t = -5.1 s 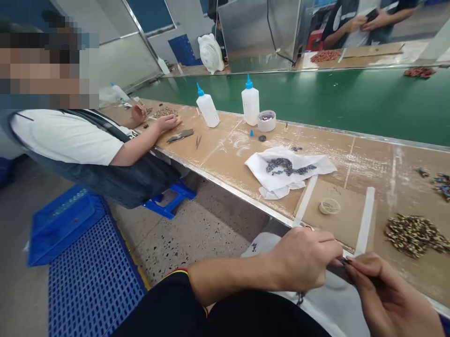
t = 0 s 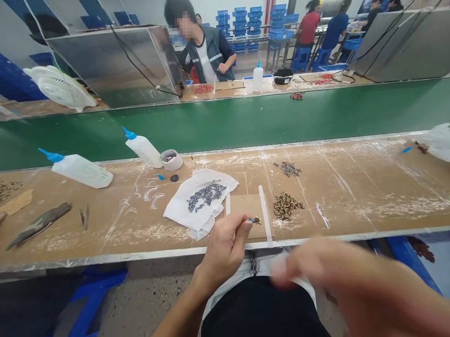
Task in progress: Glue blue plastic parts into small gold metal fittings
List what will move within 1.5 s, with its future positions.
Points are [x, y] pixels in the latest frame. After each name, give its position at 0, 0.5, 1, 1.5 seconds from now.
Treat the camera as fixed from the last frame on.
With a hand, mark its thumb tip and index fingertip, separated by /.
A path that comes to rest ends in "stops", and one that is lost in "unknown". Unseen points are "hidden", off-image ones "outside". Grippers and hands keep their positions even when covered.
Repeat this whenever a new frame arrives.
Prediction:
small gold fitting with blue plastic insert: [255, 220] [263, 224] [266, 227] [268, 239]
left hand: [250, 223]/[250, 234] [259, 225]/[261, 236] [259, 224]/[260, 241] [258, 237]/[261, 252]
right hand: [299, 287]/[280, 276] [268, 224]/[265, 225] [269, 229]/[273, 237] [270, 238]/[277, 249]

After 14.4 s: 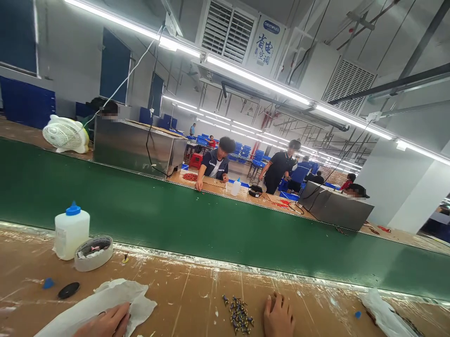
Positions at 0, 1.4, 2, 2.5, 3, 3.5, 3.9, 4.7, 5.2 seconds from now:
white cloth holding blue plastic parts: [102, 309] [102, 309] [102, 309] [102, 309] [102, 309] [102, 309] [102, 309] outside outside
right hand: [271, 297]/[274, 295] [255, 256]/[259, 250] [272, 256]/[271, 254] [299, 318]/[291, 310] outside outside outside outside outside

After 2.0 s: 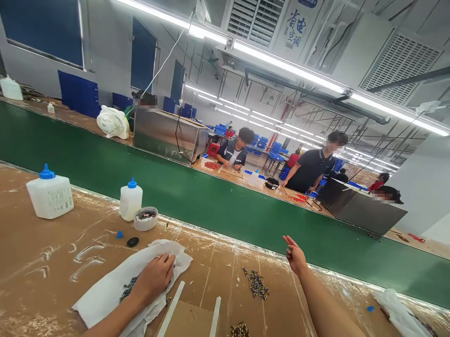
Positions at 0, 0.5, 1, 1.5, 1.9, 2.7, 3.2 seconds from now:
white cloth holding blue plastic parts: [134, 286] [134, 286] [134, 286] [134, 286] [134, 286] [142, 299] [150, 281]
left hand: [172, 263]/[175, 264] [172, 263]/[175, 264] [175, 266]/[175, 269] [171, 269]/[166, 273] [182, 278]/[180, 276] [172, 260]/[173, 266] [158, 265]/[166, 260]
right hand: [287, 240]/[286, 239] [309, 292]/[301, 286] [316, 317]/[309, 310] [310, 323]/[308, 318] [306, 322]/[306, 317] [302, 316]/[300, 310] [296, 313]/[295, 306]

